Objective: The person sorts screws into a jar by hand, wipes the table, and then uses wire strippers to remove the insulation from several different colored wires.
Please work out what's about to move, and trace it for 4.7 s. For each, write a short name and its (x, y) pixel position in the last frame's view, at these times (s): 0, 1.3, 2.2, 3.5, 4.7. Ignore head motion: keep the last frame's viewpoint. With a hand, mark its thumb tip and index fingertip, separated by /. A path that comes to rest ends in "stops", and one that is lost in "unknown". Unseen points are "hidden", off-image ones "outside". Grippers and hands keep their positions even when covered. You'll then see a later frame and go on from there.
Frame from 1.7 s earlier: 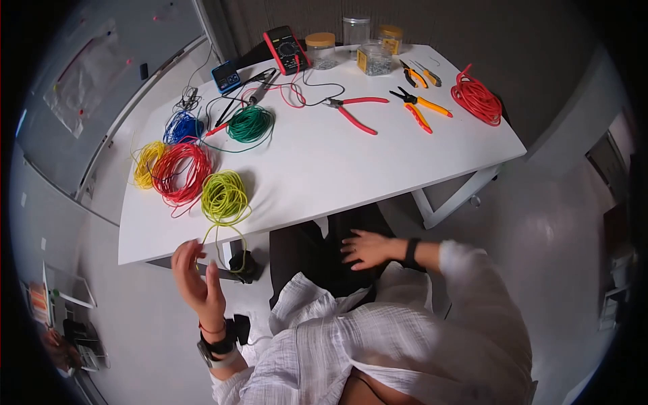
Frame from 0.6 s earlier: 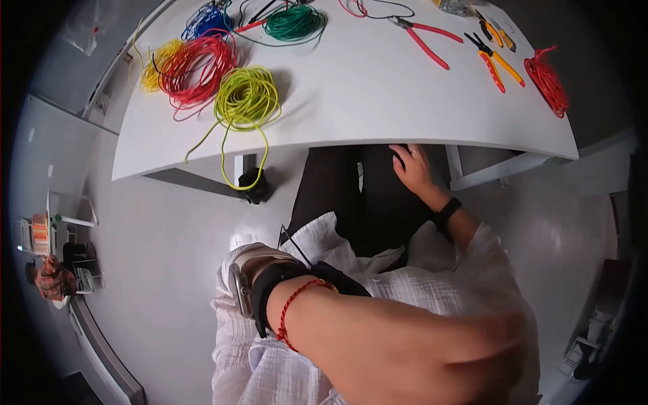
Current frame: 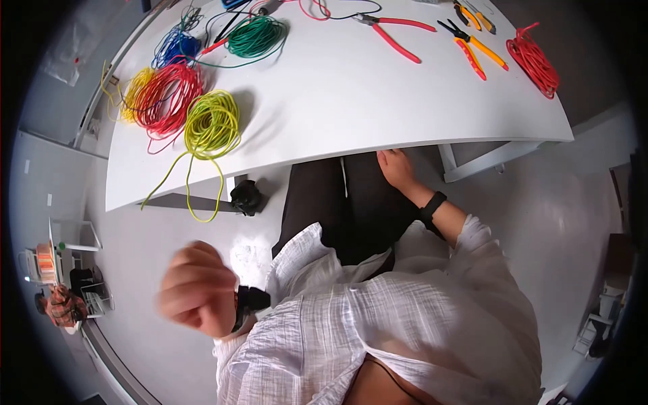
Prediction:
left hand: (217, 285)/(212, 288) (294, 182)/(296, 180) (287, 183)/(285, 176) (286, 196)/(292, 190) outside
right hand: (377, 152)/(378, 144) (476, 123)/(470, 109) unknown

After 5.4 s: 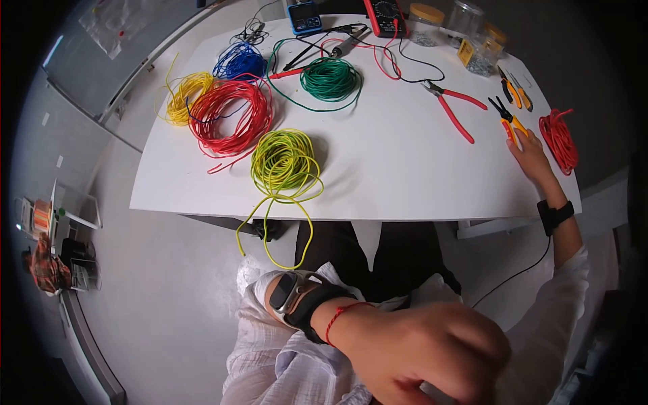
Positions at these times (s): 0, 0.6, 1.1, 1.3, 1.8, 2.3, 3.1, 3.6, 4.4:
left hand: outside outside (443, 397)/(456, 381) (444, 271)/(452, 267) (422, 227)/(428, 197) (417, 216)/(428, 207) (401, 236)/(408, 234) (396, 242)/(395, 243) (399, 246)/(398, 232)

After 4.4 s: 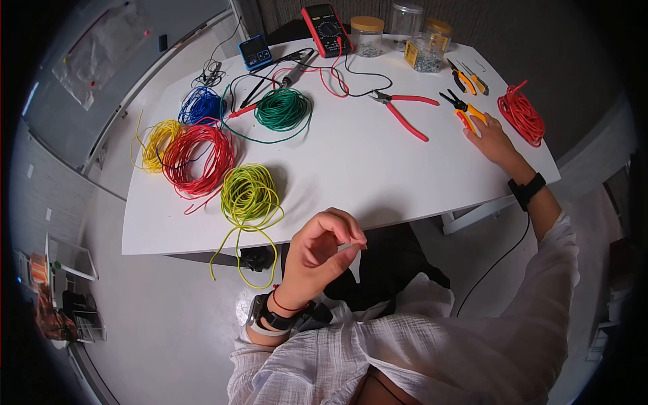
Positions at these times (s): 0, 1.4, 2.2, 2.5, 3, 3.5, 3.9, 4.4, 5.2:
left hand: (354, 252)/(348, 240) (214, 264)/(219, 248) (210, 263)/(213, 243) (209, 264)/(211, 242) (209, 266)/(209, 242) (215, 265)/(217, 248) (211, 266)/(212, 249) (199, 265)/(201, 244) (197, 258)/(200, 253)

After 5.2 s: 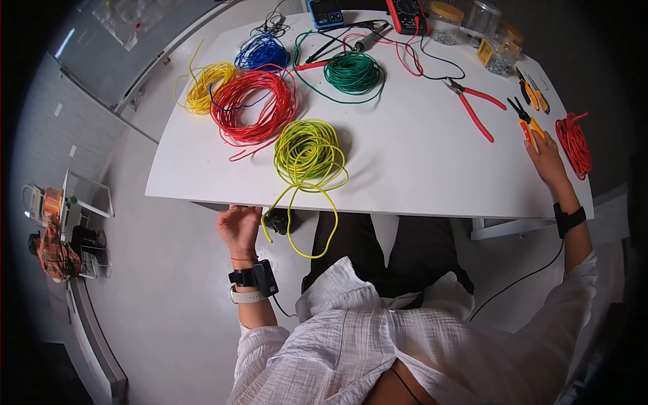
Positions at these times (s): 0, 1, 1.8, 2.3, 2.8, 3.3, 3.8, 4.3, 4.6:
left hand: (229, 211)/(233, 206) (239, 215)/(250, 210) (403, 332)/(417, 325) outside/(499, 403) (435, 311)/(452, 309) (408, 243)/(435, 233) (397, 217)/(413, 208) stops

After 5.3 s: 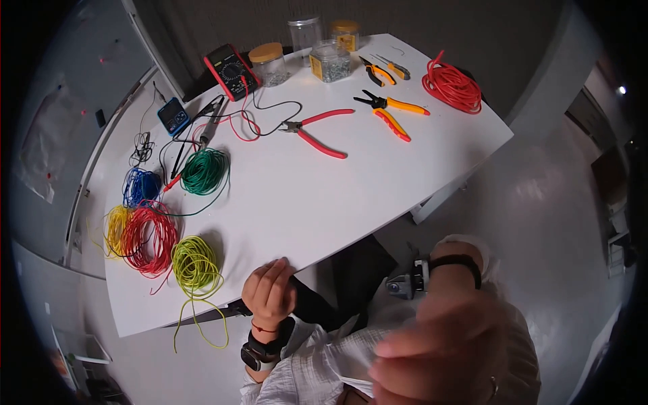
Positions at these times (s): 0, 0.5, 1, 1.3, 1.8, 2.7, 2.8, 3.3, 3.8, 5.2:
left hand: (285, 281)/(288, 268) (283, 279)/(286, 268) (284, 280)/(285, 268) (283, 280)/(285, 267) (283, 281)/(285, 268) (281, 282)/(286, 270) (281, 282)/(286, 269) (281, 283)/(286, 269) (284, 281)/(287, 268) (324, 382)/(333, 374)
right hand: outside outside (298, 247)/(290, 242) (303, 241)/(301, 237) (367, 395)/(368, 400) (364, 374)/(385, 366) (388, 374)/(404, 372) (448, 400)/outside (477, 373)/outside (334, 217)/(339, 222)

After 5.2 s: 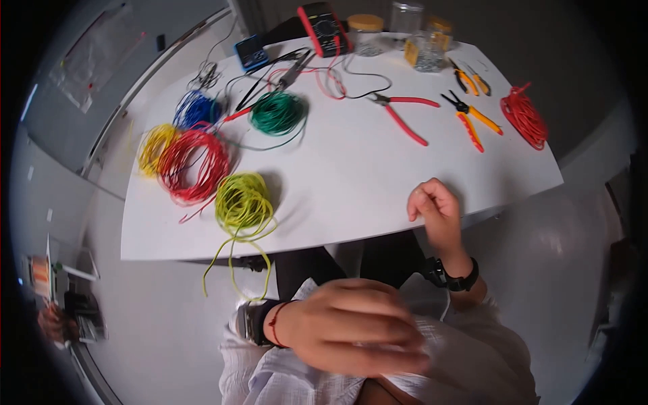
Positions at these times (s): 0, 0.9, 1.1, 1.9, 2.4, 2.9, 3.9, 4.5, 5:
left hand: (399, 357)/(413, 348) (391, 398)/(410, 391) (372, 395)/outside (424, 364)/(449, 389) (395, 398)/outside outside (442, 337)/(487, 325) outside (437, 352)/(452, 341)
right hand: (415, 195)/(417, 203) (401, 207)/(406, 212) (400, 208)/(405, 212) (400, 210)/(404, 213) (398, 212)/(404, 214) (396, 212)/(404, 215) (392, 215)/(401, 217) stops

